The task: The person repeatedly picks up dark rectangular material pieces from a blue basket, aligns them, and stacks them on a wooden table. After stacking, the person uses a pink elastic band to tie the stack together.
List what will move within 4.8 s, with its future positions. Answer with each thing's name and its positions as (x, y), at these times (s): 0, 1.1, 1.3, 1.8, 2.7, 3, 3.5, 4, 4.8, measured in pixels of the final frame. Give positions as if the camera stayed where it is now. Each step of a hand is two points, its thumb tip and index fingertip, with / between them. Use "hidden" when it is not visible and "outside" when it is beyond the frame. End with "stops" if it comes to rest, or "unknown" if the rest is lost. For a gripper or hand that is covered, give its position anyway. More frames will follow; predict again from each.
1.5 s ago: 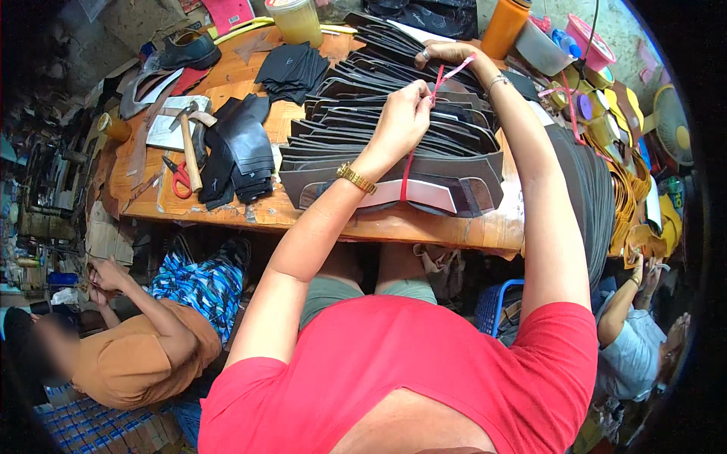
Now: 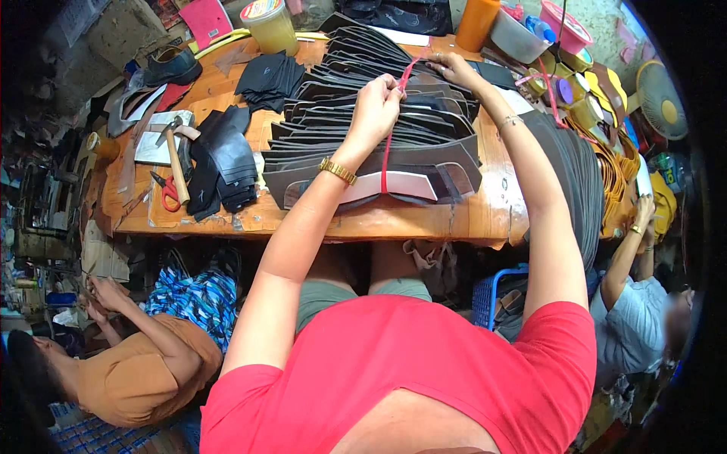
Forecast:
pink tying band: (401, 91) (391, 87) (392, 86) (389, 88) (387, 86) (381, 83) (385, 84) (392, 87) (396, 105)
left hand: (396, 89)/(398, 97) (392, 83)/(396, 90) (390, 84)/(394, 90) (388, 85)/(392, 92) (386, 82)/(391, 90) (382, 80)/(385, 87) (386, 82)/(390, 87) (394, 84)/(393, 90) (404, 95)/(401, 97)
right hand: (427, 66)/(421, 59) (438, 48)/(434, 39) (411, 33)/(406, 21) (376, 44)/(362, 39) (445, 62)/(446, 60) (451, 73)/(451, 70) (444, 55)/(438, 41) (399, 184)/(409, 143) (387, 112)/(411, 81)

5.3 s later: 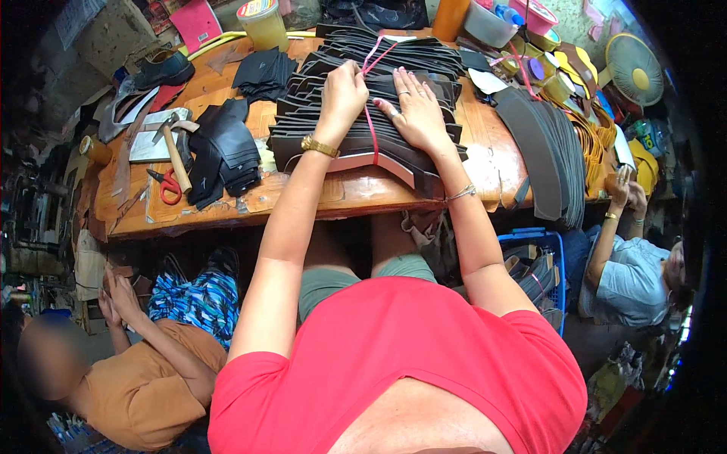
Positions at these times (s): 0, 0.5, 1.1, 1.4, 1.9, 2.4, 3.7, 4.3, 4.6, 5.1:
pink tying band: (365, 75) (370, 74) (374, 72) (370, 70) (370, 70) (372, 68) (381, 81) (383, 79) (380, 90) (381, 84)
left hand: (358, 73)/(358, 76) (366, 72)/(365, 75) (370, 72)/(367, 74) (366, 73)/(364, 72) (367, 71)/(363, 73) (373, 74)/(365, 70) (371, 83)/(366, 84) (379, 91)/(379, 85) (377, 89)/(372, 85) (378, 84)/(374, 88)
right hand: (378, 102)/(399, 70) (395, 53)/(403, 32) (392, 51)/(392, 36) (367, 59)/(368, 56) (383, 61)/(381, 65) (366, 62)/(367, 60) (393, 68)/(393, 64) (397, 61)/(400, 58) (399, 98)/(404, 98) (425, 90)/(428, 88)

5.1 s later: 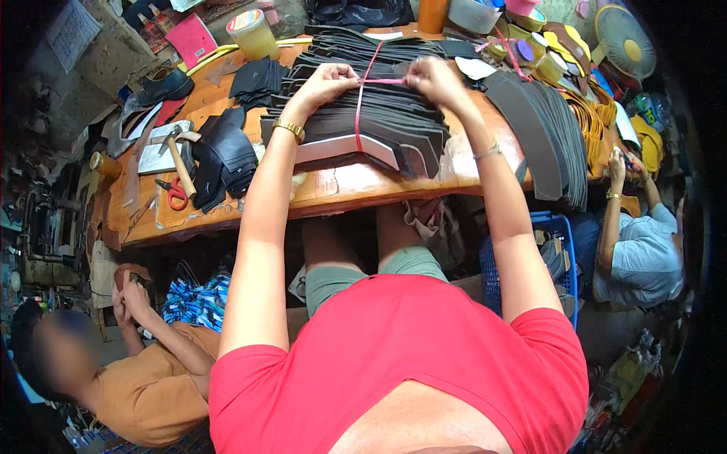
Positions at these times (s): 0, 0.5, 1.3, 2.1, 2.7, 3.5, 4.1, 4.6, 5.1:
pink tying band: (363, 81) (365, 83) (361, 85) (362, 86) (365, 83) (356, 93) (356, 98) (361, 91) (363, 86)
left hand: (360, 81)/(358, 85) (364, 86)/(358, 86) (356, 83)/(353, 84) (352, 95)/(351, 90) (358, 97)/(360, 89) (354, 94)/(341, 95) (358, 81)/(354, 87) (356, 87)/(359, 89) (359, 87)/(359, 90)
right hand: (407, 81)/(410, 79) (402, 73)/(405, 71) (377, 78)/(387, 89) (363, 78)/(363, 71) (378, 55)/(384, 65) (350, 136)/(357, 134) (339, 131)/(336, 132) (364, 50)/(365, 49) (388, 54)/(393, 61)

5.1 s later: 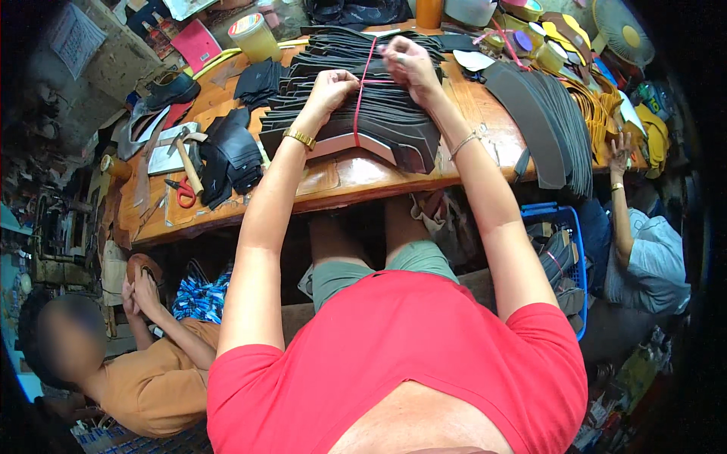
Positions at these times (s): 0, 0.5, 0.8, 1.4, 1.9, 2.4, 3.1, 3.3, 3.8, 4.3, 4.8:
left hand: (359, 83)/(360, 86) (354, 81)/(351, 80) (347, 100)/(350, 94) (355, 119)/(360, 106) (338, 92)/(335, 96) (340, 77)/(345, 83) (360, 87)/(362, 71) (367, 85)/(369, 70) (365, 83)/(371, 76) (362, 85)/(367, 81) (359, 84)/(364, 81)
right hand: (385, 49)/(389, 56) (371, 72)/(368, 63) (375, 65)/(370, 56) (368, 59)/(366, 66) (355, 89)/(347, 84) (352, 87)/(351, 87) (363, 74)/(360, 75) (367, 81)/(367, 78) (373, 74)/(372, 77) (375, 77)/(372, 83) (373, 80)/(370, 75)

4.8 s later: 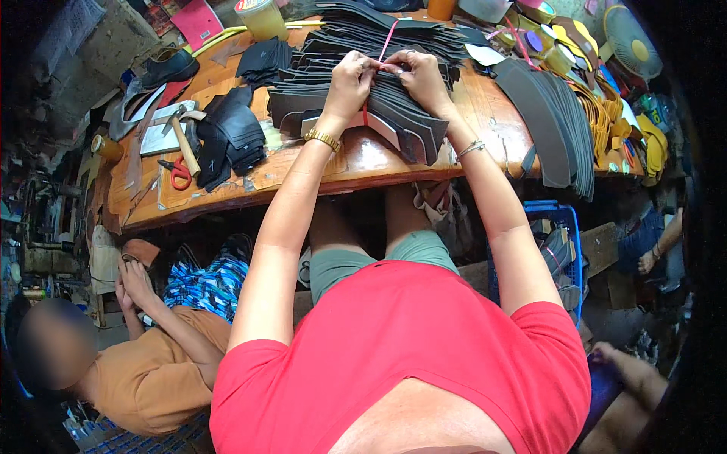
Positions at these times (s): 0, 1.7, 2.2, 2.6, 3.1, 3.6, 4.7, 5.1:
left hand: (373, 68)/(379, 66) (374, 67)/(374, 63) (373, 69)/(377, 63) (372, 67)/(376, 64) (366, 65)/(369, 64) stops
right hand: (389, 65)/(385, 60) (382, 65)/(381, 66) (377, 61)/(374, 63) (375, 63)/(377, 63) (381, 76)/(378, 71) (382, 89)/(380, 84) (380, 93)/(373, 87) (377, 98)/(379, 95)

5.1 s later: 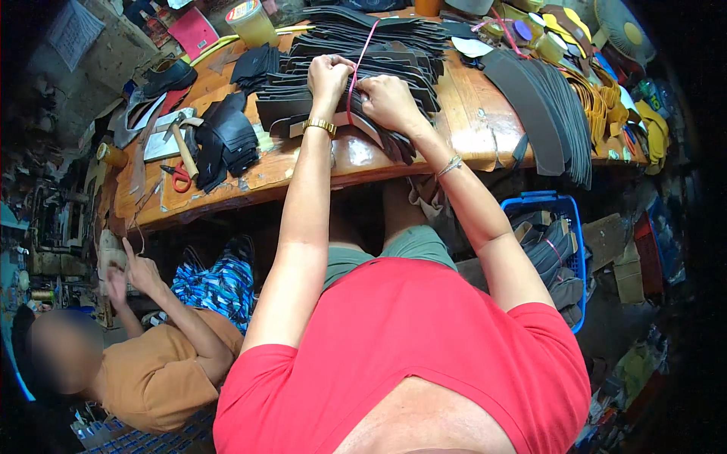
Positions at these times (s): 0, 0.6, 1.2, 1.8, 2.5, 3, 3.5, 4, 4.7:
stack of dark leather pieces: (352, 82) (354, 78) (348, 80) (381, 97) (368, 96) (379, 93) stops
left hand: (347, 68)/(350, 64) (364, 91)/(349, 66) (355, 116)/(316, 98) (320, 97)/(330, 97) (338, 74)/(344, 58) (371, 82)/(372, 69) (376, 85)/(374, 71) (370, 81)/(367, 76) (380, 100)/(374, 86)
right hand: (361, 96)/(363, 92) (372, 34)/(384, 6) (370, 31)/(388, 47) (430, 65)/(454, 71) (402, 80)/(420, 69) (384, 92)/(391, 90) (389, 102)/(393, 98) (390, 114)/(393, 105) (394, 141)/(402, 135)

